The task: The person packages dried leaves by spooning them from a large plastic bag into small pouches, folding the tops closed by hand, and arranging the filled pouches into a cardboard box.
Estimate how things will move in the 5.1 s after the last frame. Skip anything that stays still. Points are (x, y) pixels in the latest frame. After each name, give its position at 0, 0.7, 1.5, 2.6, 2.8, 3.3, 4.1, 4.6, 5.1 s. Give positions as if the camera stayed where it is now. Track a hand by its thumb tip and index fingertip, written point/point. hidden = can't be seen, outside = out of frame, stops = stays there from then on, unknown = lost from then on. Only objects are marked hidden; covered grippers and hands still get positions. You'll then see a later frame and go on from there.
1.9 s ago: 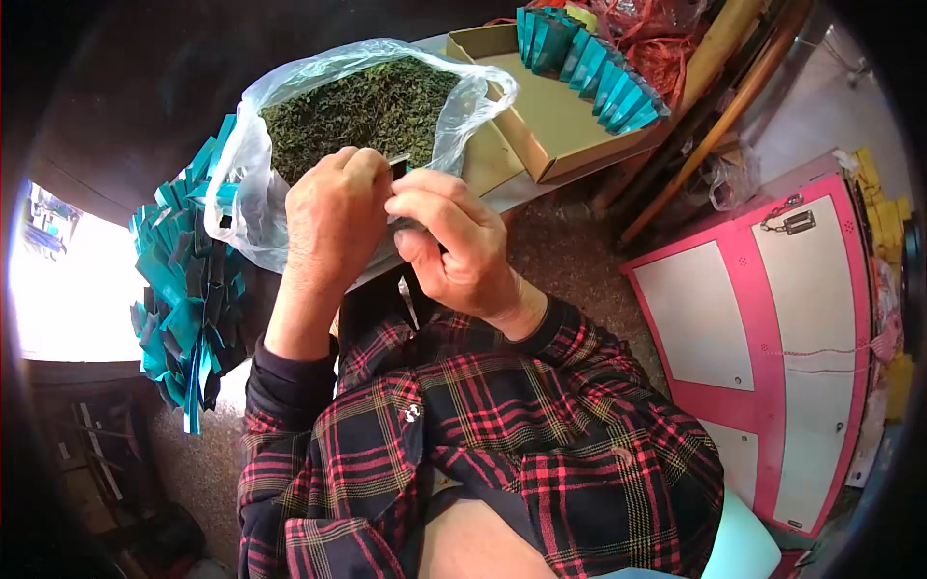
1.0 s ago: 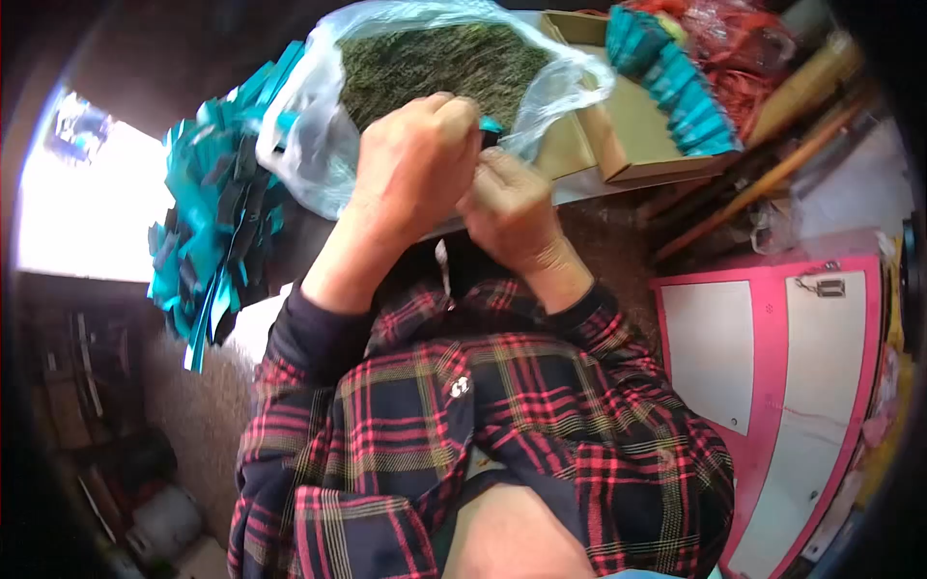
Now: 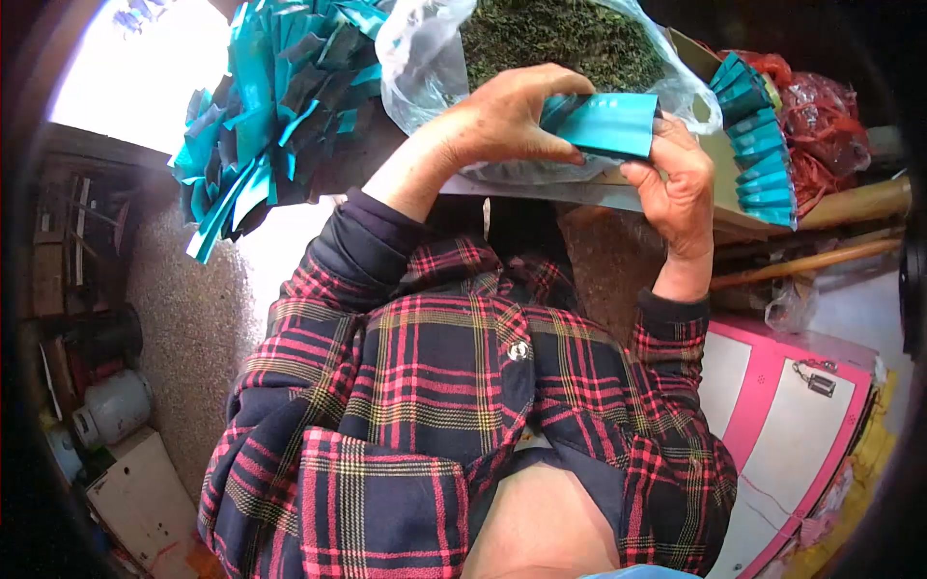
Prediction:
teal foil pouch: (603, 123) (579, 71) (533, 44) (523, 34) (526, 36) (533, 48) (504, 49) (510, 52) (516, 52)
clear plastic spoon: hidden hidden hidden hidden hidden hidden (563, 40) (607, 41) (555, 27)
left hand: (569, 155)/(592, 94) (546, 112)/(558, 38) (520, 91)/(508, 27) (515, 80)/(499, 20) (520, 79)/(505, 19) (515, 87)/(503, 30) (507, 91)/(484, 48) (506, 93)/(486, 47) (515, 91)/(490, 47)
right hand: (627, 162)/(619, 131) (617, 92)/(615, 78) (583, 110)/(574, 88) (567, 72)/(566, 77) (574, 66)/(575, 67) (568, 71)/(568, 82) (579, 42)/(571, 35) (630, 41)/(617, 32) (573, 22)/(561, 20)

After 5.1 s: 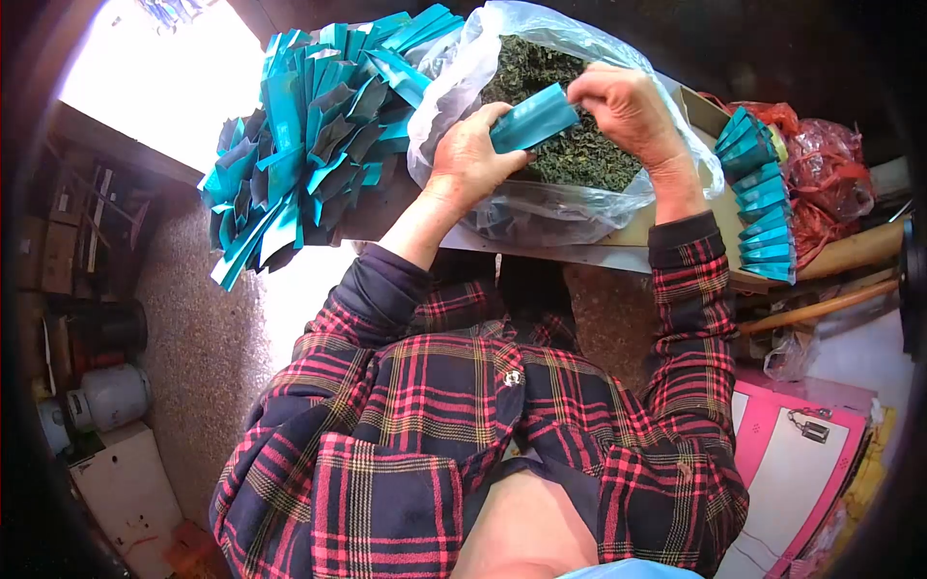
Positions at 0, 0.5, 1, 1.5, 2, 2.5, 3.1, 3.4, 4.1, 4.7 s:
teal foil pouch: (533, 119) (518, 108) (517, 107) (526, 112) stops
clear plastic spoon: (571, 100) (606, 127) (587, 106) (603, 96) (573, 103) (607, 108) (582, 108) (589, 98) (592, 107) (557, 100)
right hand: (588, 94)/(576, 93) (631, 113)/(624, 116) (605, 92)/(601, 93) (624, 93)/(616, 89) (591, 92)/(583, 90) (640, 102)/(631, 102) (600, 102)/(594, 104) (608, 98)/(599, 94) (616, 99)/(605, 97) (573, 86)/(567, 90)

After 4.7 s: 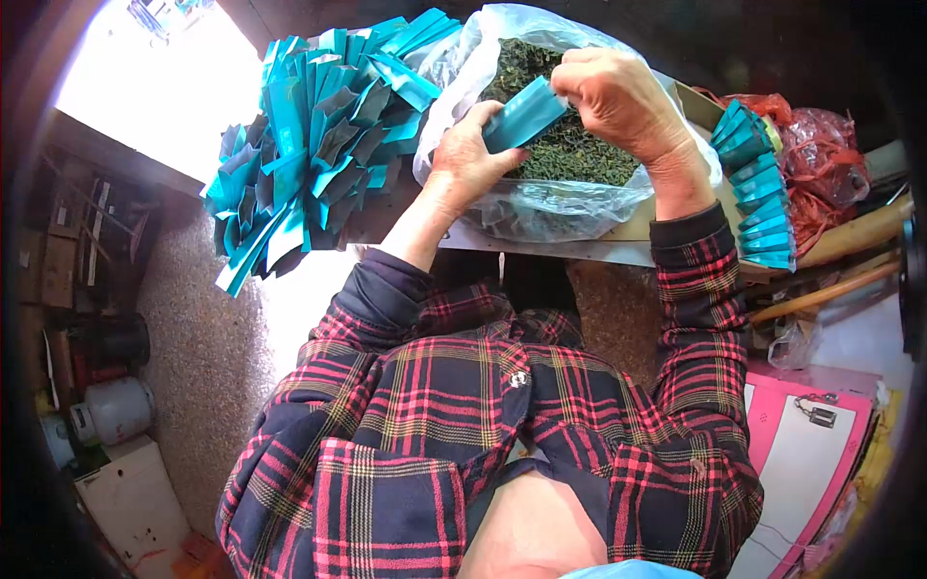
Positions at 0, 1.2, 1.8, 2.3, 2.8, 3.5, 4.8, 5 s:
teal foil pouch: (524, 114) (523, 115) (522, 114) (535, 109) (549, 100) (547, 97) (578, 89) (582, 89)
clear plastic spoon: (559, 98) (593, 98) (598, 88) (580, 95) (586, 74) (638, 71) (591, 142) (591, 142)
left hand: (524, 158)/(498, 107) (523, 155)/(497, 109) (525, 154)/(499, 106) (534, 150)/(515, 102) (547, 144)/(521, 91) (553, 138)/(525, 87) (567, 126)/(542, 93) (558, 125)/(538, 92)
right hand: (574, 84)/(569, 88) (612, 97)/(603, 91) (629, 76)/(616, 76) (595, 74)/(591, 74) (609, 52)/(604, 56) (671, 74)/(665, 71) (616, 87)/(617, 81) (624, 85)/(623, 79)

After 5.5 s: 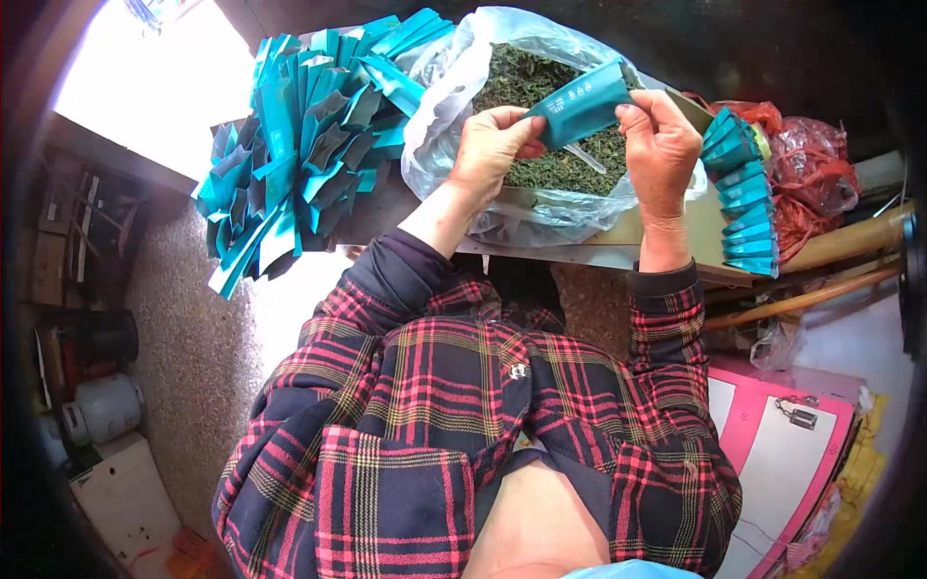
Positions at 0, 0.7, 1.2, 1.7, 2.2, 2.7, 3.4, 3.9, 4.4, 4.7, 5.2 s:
teal foil pouch: (581, 104) (570, 89) (572, 105) (578, 108) (661, 120) (745, 187) (728, 170) stops
left hand: (541, 118)/(541, 119) (514, 102)/(529, 106) (525, 108)/(536, 115) (529, 112)/(539, 118) (541, 114)/(556, 131) (578, 141)/(588, 151) (608, 161)/(610, 174) stops
right hand: (623, 101)/(624, 95) (642, 91)/(641, 65) (621, 103)/(619, 82) (618, 114)/(613, 75) (684, 121)/(685, 117) (768, 170)/(766, 172) (747, 160)/(746, 163) (745, 164)/(746, 162) (748, 160)/(749, 163) (748, 155)/(748, 153) (746, 166)/(752, 159)

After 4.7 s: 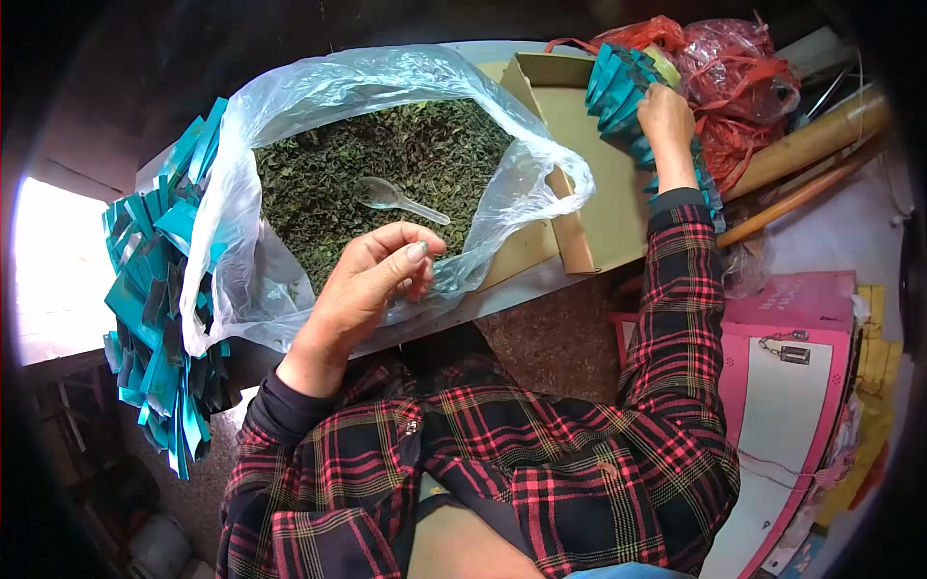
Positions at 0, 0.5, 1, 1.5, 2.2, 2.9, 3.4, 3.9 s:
teal foil pouch: (626, 122) (626, 124) (626, 127) (622, 121) (620, 121) (630, 149) stops
left hand: (423, 244)/(439, 249) (428, 247)/(441, 250) (429, 248)/(442, 251) (425, 246)/(439, 252) (431, 267)/(445, 276) (146, 272)/(141, 254) (212, 242)/(216, 232) (177, 303)/(130, 269)
right hand: (651, 96)/(649, 92) (652, 111)/(656, 98) (650, 100)/(656, 99) (648, 99)/(651, 91) (643, 105)/(654, 83) (530, 217)/(530, 194) (550, 226)/(549, 211) (485, 254)/(481, 227)

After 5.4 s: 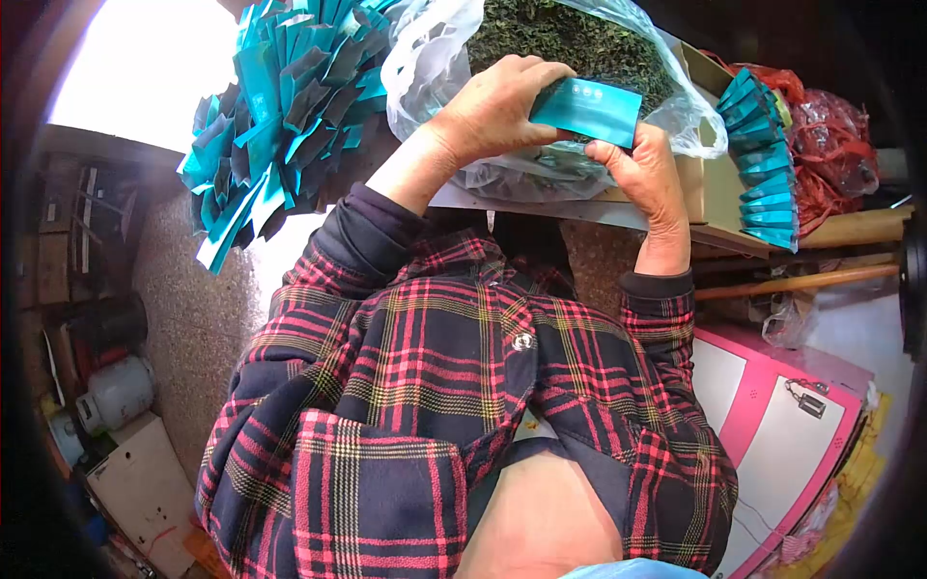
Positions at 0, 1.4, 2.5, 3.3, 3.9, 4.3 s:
clear plastic spoon: hidden hidden (575, 93) (561, 81) (574, 58) (612, 60)
teal foil pouch: (587, 111) (543, 83) (505, 51) (490, 41) (500, 54) (508, 65)
left hand: (554, 127)/(570, 74) (540, 122)/(530, 58) (514, 96)/(490, 43) (500, 84)/(477, 35) (503, 95)/(477, 45) (505, 103)/(481, 56)
right hand: (584, 145)/(586, 131) (567, 124)/(562, 93) (603, 112)/(605, 105) (583, 77)/(583, 82) (599, 62)/(591, 52) (637, 69)/(631, 55)

